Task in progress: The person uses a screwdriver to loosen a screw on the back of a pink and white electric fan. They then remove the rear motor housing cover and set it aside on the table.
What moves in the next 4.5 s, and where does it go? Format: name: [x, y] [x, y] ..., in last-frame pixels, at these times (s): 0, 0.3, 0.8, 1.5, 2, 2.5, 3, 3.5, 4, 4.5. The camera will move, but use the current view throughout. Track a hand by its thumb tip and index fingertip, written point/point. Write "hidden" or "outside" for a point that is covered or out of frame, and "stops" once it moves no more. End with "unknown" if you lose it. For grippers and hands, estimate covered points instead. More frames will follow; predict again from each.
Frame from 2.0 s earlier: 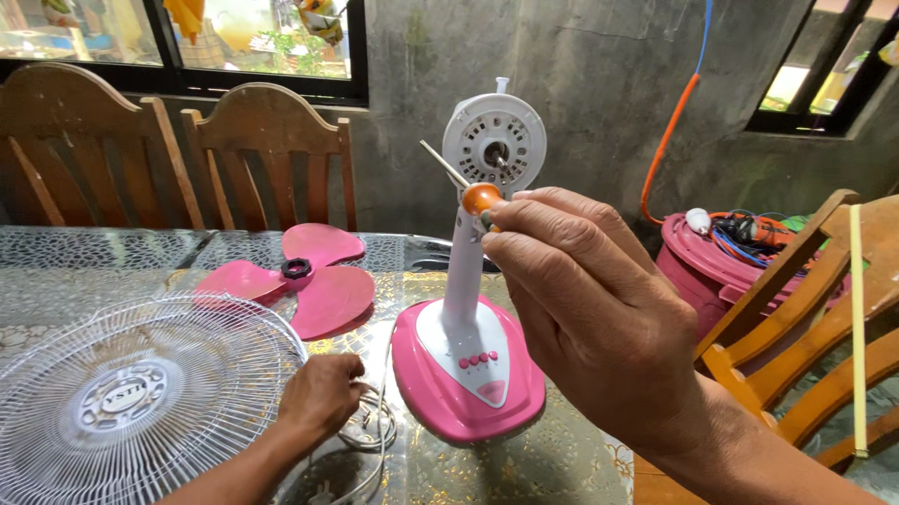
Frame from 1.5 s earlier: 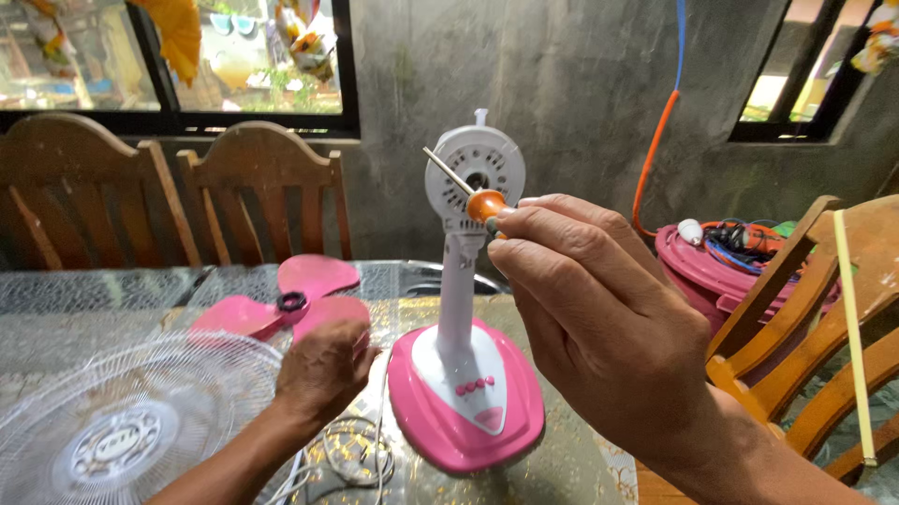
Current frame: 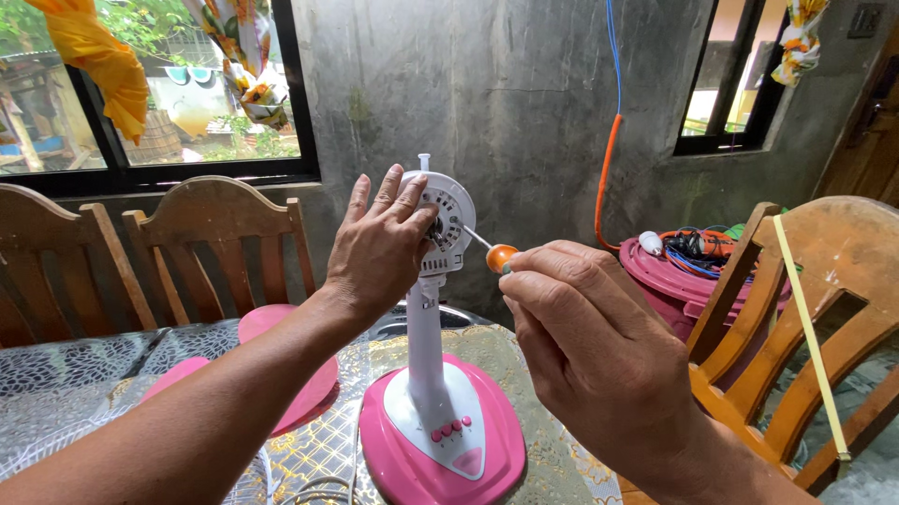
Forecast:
orange-handled screwdriver: [501, 258] [494, 261] [496, 258] [508, 241] [495, 256] [506, 249] [503, 247] [512, 247] stops
left hand: [433, 247]/[433, 209] [433, 244]/[433, 207] [432, 245]/[432, 207] [431, 244]/[431, 208] [430, 241]/[432, 207] [427, 223]/[440, 183] [492, 247]/[500, 238] [498, 244]/[511, 233] [507, 245]/[509, 237] [508, 248]/[509, 234]
right hand: [511, 297]/[514, 280] [502, 297]/[505, 286] [500, 290]/[504, 280] [513, 260]/[530, 238] [501, 318]/[498, 301] [526, 295]/[520, 252] [517, 301]/[508, 256] [522, 282]/[515, 248] [527, 290]/[521, 248] [525, 289]/[528, 250]

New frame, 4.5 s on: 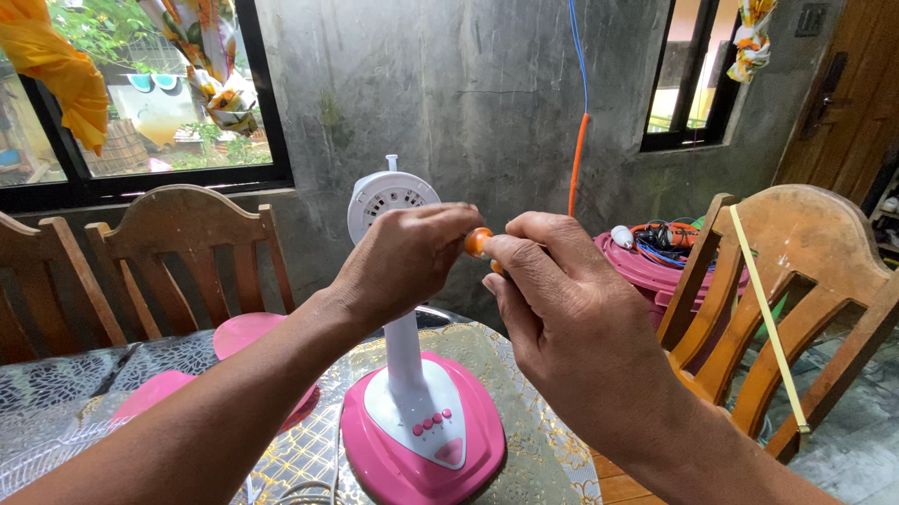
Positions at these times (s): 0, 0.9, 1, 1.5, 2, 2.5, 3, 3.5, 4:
orange-handled screwdriver: [478, 243] [487, 243] [488, 242] [512, 238] [499, 263] [421, 332] [410, 352] [420, 323] [436, 287]
left hand: [476, 243]/[476, 230] [420, 225]/[423, 210] [423, 221]/[421, 209] [414, 217]/[414, 213] [331, 261]/[321, 278] [329, 405]/[333, 397] outside [318, 428]/[310, 427] [413, 270]/[416, 271]
right hand: [488, 282]/[488, 243] [505, 280]/[497, 241] [506, 280]/[499, 241] [533, 271]/[532, 234] [520, 294]/[520, 258] [446, 361]/[441, 330] [434, 377]/[431, 348] [446, 351]/[444, 323] [459, 318]/[455, 288]

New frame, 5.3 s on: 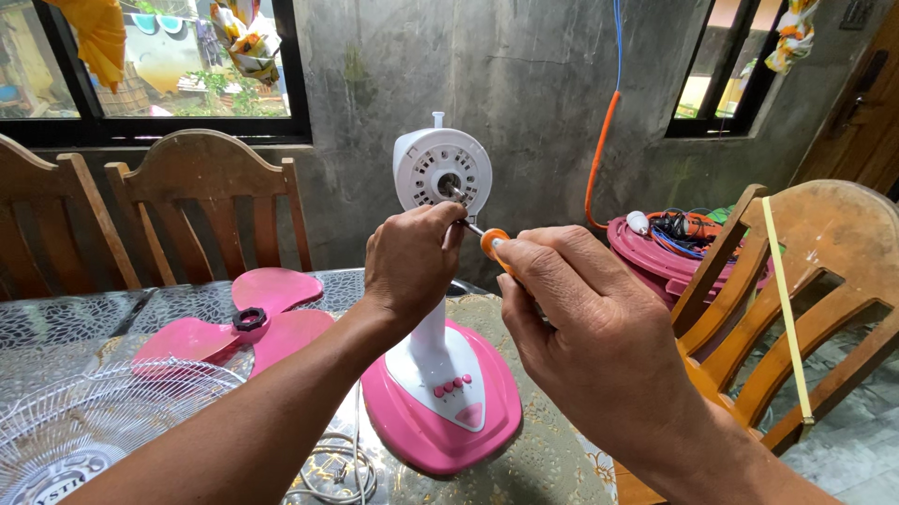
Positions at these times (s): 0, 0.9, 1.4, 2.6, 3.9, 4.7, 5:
orange-handled screwdriver: [494, 244] [497, 248] [499, 259] [501, 248] [501, 253] [516, 266] [530, 276]
left hand: [463, 225]/[463, 214] [471, 229]/[471, 219] [477, 235]/[474, 229] [485, 243]/[498, 226] [472, 246]/[483, 233] [442, 222]/[427, 218] [443, 216]/[428, 214]
right hand: [503, 282]/[499, 245] [495, 291]/[515, 259] [485, 309]/[495, 256] [518, 315]/[499, 294] [498, 326]/[496, 275] [510, 317]/[519, 275] [530, 330]/[538, 287]

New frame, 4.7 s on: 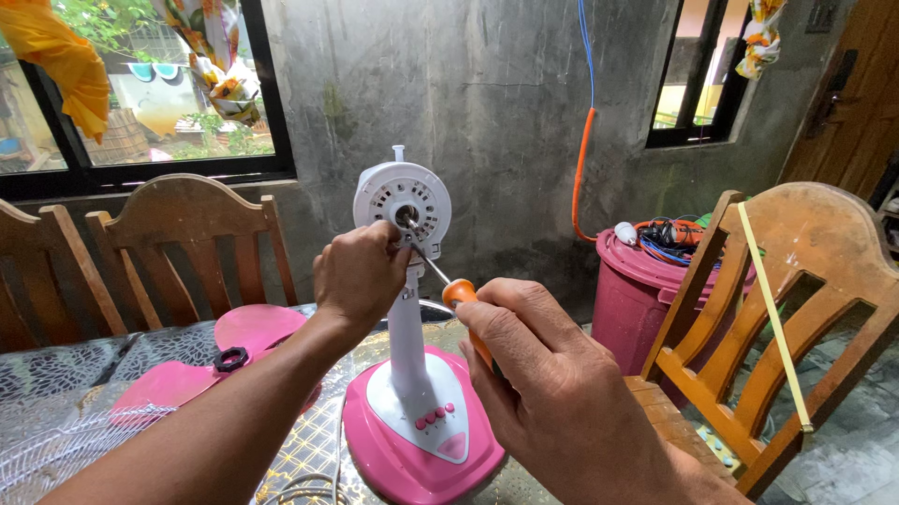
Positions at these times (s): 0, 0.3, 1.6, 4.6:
orange-handled screwdriver: [461, 296] [474, 305] [474, 334] hidden
left hand: [412, 249]/[398, 245] [413, 242]/[399, 242] [408, 240]/[398, 245] outside/[312, 490]
right hand: [459, 347]/[462, 305] [479, 360]/[480, 317] [473, 387]/[478, 343] unknown

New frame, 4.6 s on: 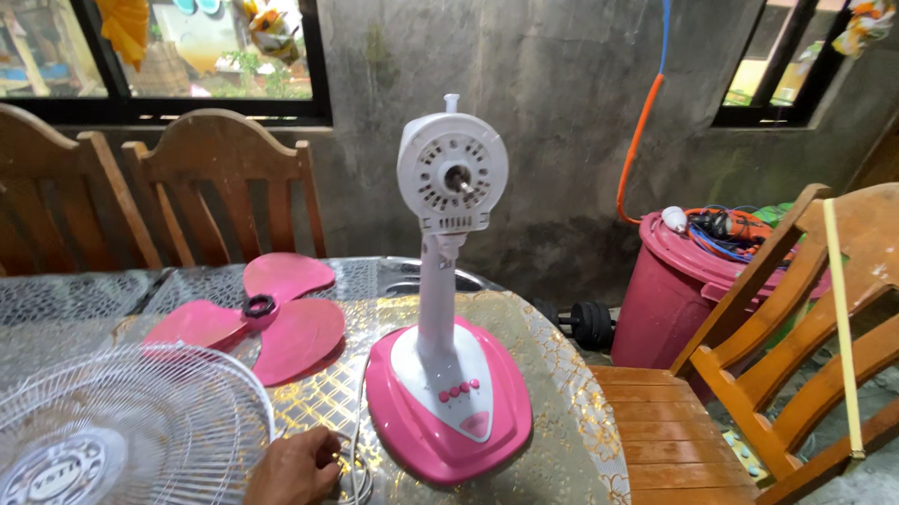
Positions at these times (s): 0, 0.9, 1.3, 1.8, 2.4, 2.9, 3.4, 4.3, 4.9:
left hand: [332, 466]/[331, 450] [343, 473]/[345, 454] [341, 470]/[345, 449] [361, 400]/[359, 377] [437, 168]/[408, 120] [444, 163]/[419, 135] [444, 187]/[428, 146] [429, 161]/[419, 118] [434, 168]/[412, 144]

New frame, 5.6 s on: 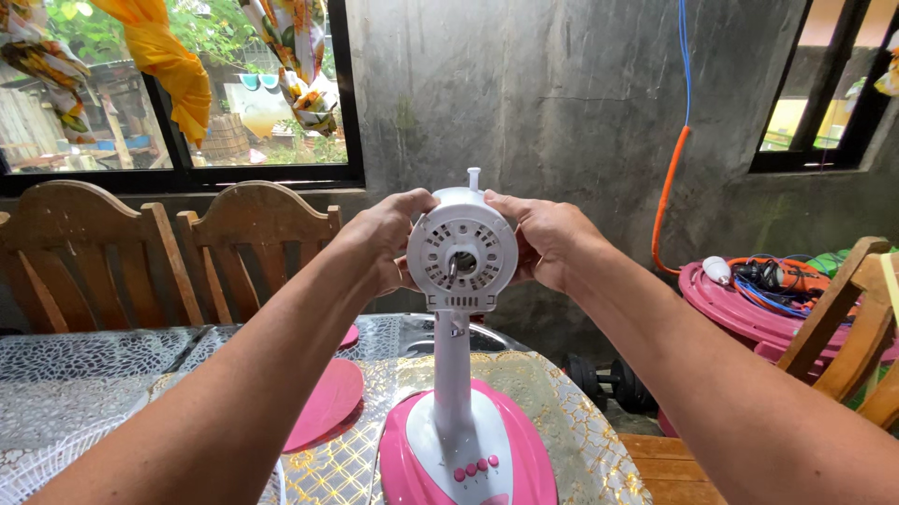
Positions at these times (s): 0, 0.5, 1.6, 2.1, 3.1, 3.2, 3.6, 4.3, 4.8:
pink and white electric fan body: [452, 353] [455, 355] [454, 353] [453, 355] [454, 355] [454, 354] [453, 359] [464, 361] [482, 358]
left hand: [435, 202]/[438, 220] [439, 205]/[449, 223] [428, 195]/[444, 228] [398, 223]/[426, 262] [405, 204]/[431, 234] [407, 205]/[435, 238] [425, 212]/[437, 245] [422, 215]/[439, 242] [451, 294]/[425, 265]
right hand: [493, 193]/[481, 217] [491, 193]/[480, 220] [491, 188]/[475, 217] [530, 225]/[489, 265] [523, 244]/[489, 275] [519, 257]/[492, 282] [465, 339]/[457, 317] [466, 336]/[463, 311] [479, 330]/[482, 292]

